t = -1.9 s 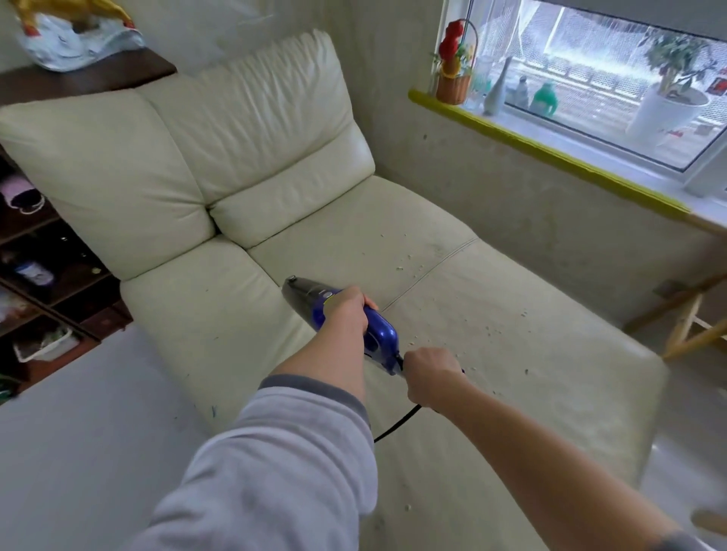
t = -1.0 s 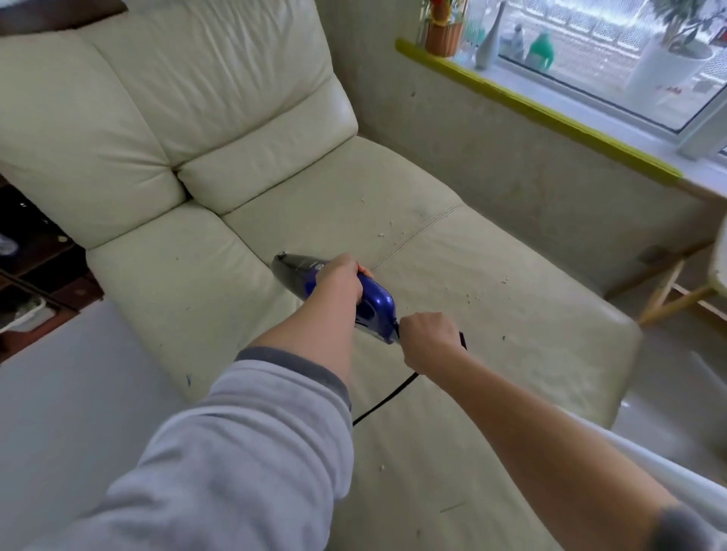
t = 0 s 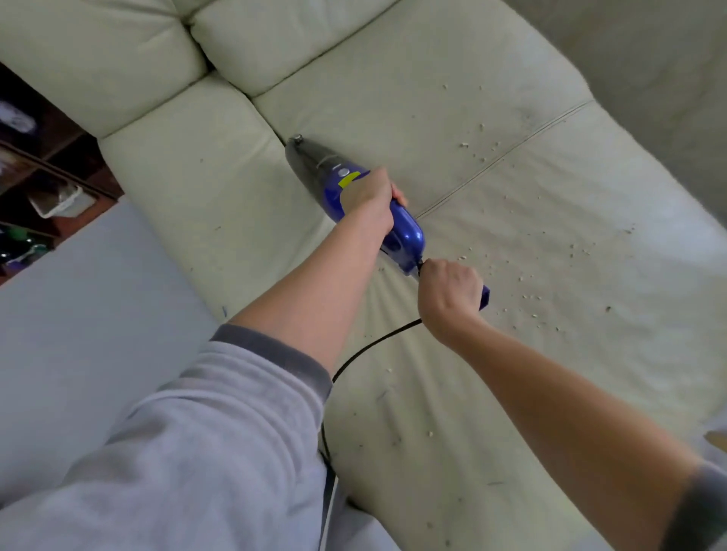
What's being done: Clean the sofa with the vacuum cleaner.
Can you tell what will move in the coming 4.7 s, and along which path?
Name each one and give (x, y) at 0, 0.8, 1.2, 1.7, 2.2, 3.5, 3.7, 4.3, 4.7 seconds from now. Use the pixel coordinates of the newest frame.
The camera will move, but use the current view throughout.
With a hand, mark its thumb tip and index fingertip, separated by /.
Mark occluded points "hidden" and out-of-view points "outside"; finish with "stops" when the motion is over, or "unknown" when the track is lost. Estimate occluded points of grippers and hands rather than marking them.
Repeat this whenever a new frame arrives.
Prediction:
blue corded stick vacuum cleaner: (402, 233) (319, 134) (292, 107) (270, 120) (228, 237) (160, 62) (219, 34) outside outside
left hand: (383, 191)/(392, 193) (293, 110)/(300, 100) (275, 80)/(280, 69) (254, 77)/(238, 71) (232, 173)/(210, 174) outside outside outside outside
right hand: (444, 287)/(425, 286) (372, 199)/(354, 191) (339, 169)/(326, 165) (323, 171)/(318, 170) (258, 313)/(258, 301) (129, 146)/(107, 142) (178, 111)/(173, 102) (316, 29)/(319, 24) (319, 41)/(324, 33)

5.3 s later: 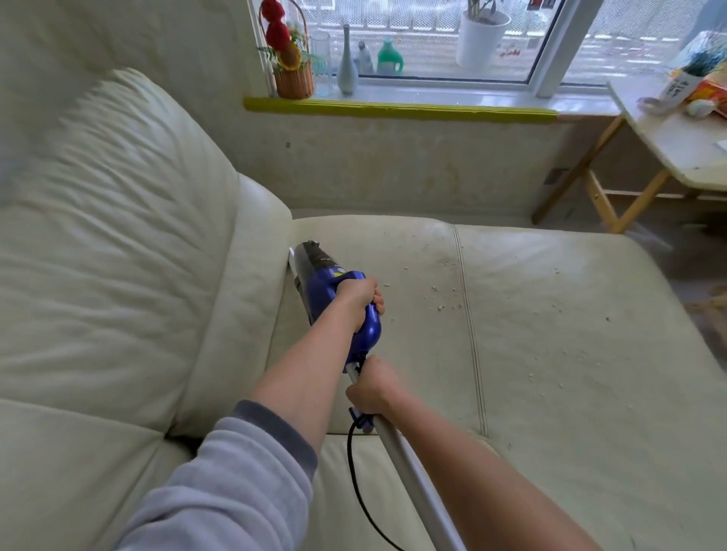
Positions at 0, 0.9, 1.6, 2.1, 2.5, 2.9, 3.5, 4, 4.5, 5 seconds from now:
blue corded stick vacuum cleaner: (367, 334) (394, 468) outside outside outside outside outside outside outside (366, 518)
left hand: (373, 293)/(372, 290) (395, 401)/(400, 412) (405, 514)/(412, 529) (427, 546)/outside outside (389, 495)/(403, 506) (432, 493)/(440, 505) (392, 459)/(401, 488) (425, 494)/(440, 527) (361, 434)/(360, 451)
right hand: (359, 392)/(356, 383) outside outside outside unknown

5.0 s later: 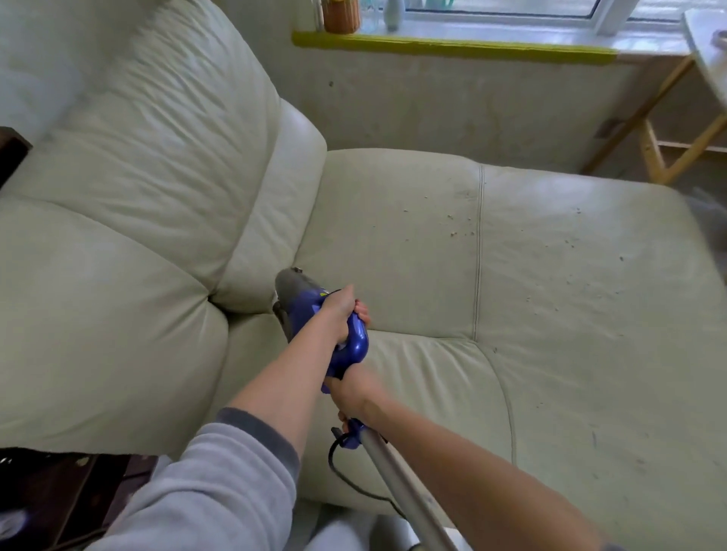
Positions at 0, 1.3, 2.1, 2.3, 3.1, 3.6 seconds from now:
blue corded stick vacuum cleaner: (352, 344) (369, 325) (369, 321) (367, 305) (341, 315) (344, 284)
left hand: (358, 296)/(354, 301) (371, 290)/(377, 295) (375, 285)/(380, 283) (371, 271)/(373, 267) (374, 299)/(359, 299) (368, 268)/(357, 265)
right hand: (340, 388)/(338, 396) (351, 353)/(356, 359) (359, 348)/(363, 356) (354, 327)/(359, 336) (350, 402)/(376, 405) (362, 354)/(385, 354)

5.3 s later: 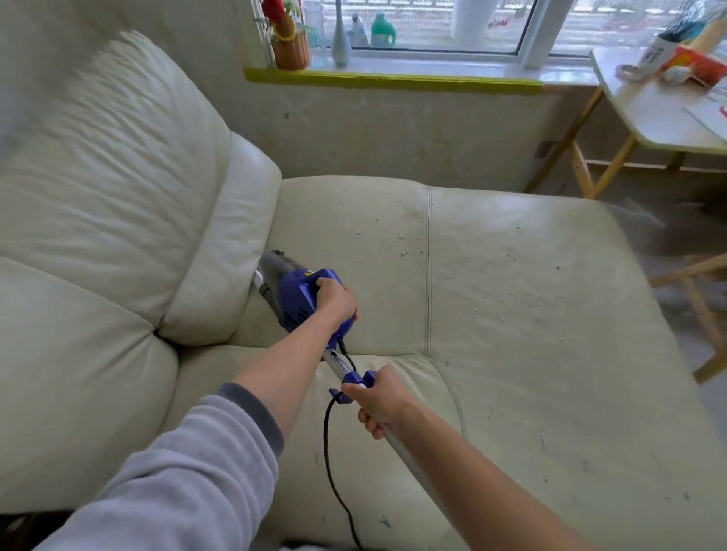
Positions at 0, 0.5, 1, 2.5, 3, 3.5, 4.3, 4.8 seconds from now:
blue corded stick vacuum cleaner: (318, 304) (309, 300) (302, 290) (325, 310) (325, 339) (307, 287) (343, 277) (333, 290)
right hand: (347, 386)/(361, 386) (335, 382)/(347, 392) (297, 339)/(310, 346) (404, 435)/(422, 458) (387, 444)/(401, 459) (369, 403)/(364, 389) (417, 367)/(436, 396) (390, 385)/(401, 414)

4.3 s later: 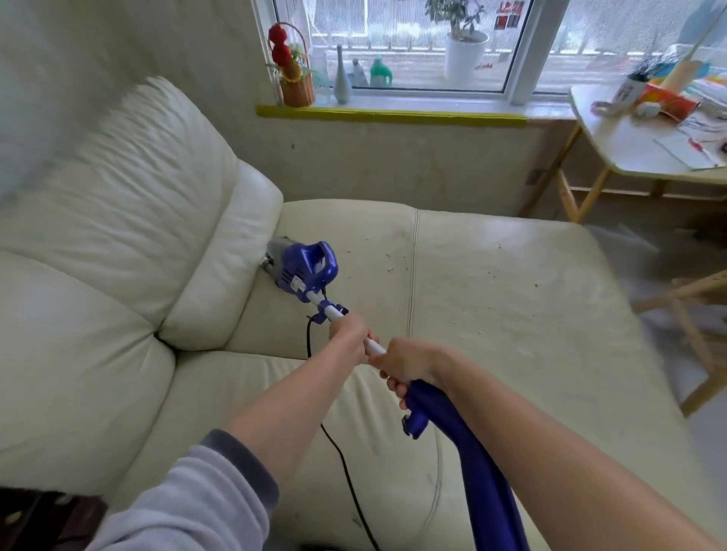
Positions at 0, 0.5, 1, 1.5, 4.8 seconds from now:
blue corded stick vacuum cleaner: (312, 277) (303, 288) (284, 252) (304, 267) (313, 201)
left hand: (355, 331)/(364, 329) (330, 341)/(329, 329) (317, 304)/(328, 305) (334, 308)/(351, 314) (342, 239)/(348, 241)
right hand: (371, 355)/(385, 380) (344, 368)/(350, 392) (323, 325)/(328, 342) (348, 344)/(354, 364) (363, 258)/(361, 260)

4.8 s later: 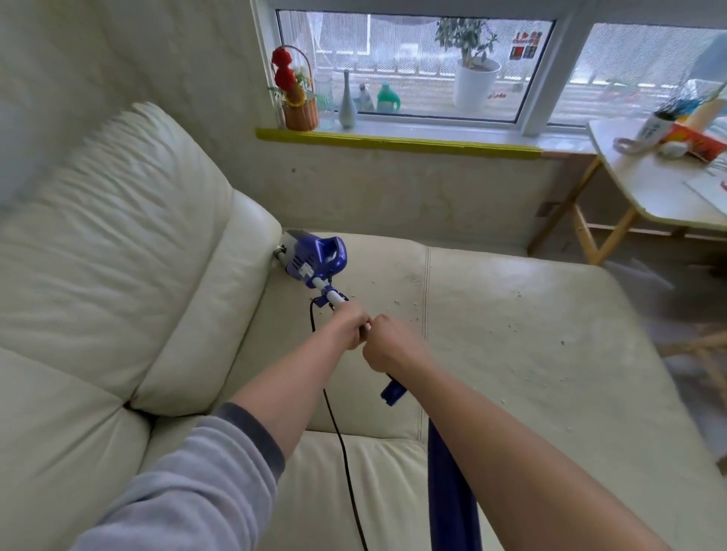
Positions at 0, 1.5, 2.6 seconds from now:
blue corded stick vacuum cleaner: (320, 268) (337, 300) (321, 349)
left hand: (352, 310)/(361, 315) (389, 347)/(394, 347) (365, 387)/(367, 390)
right hand: (381, 345)/(378, 347) (425, 402)/(414, 377) (395, 455)/(377, 443)

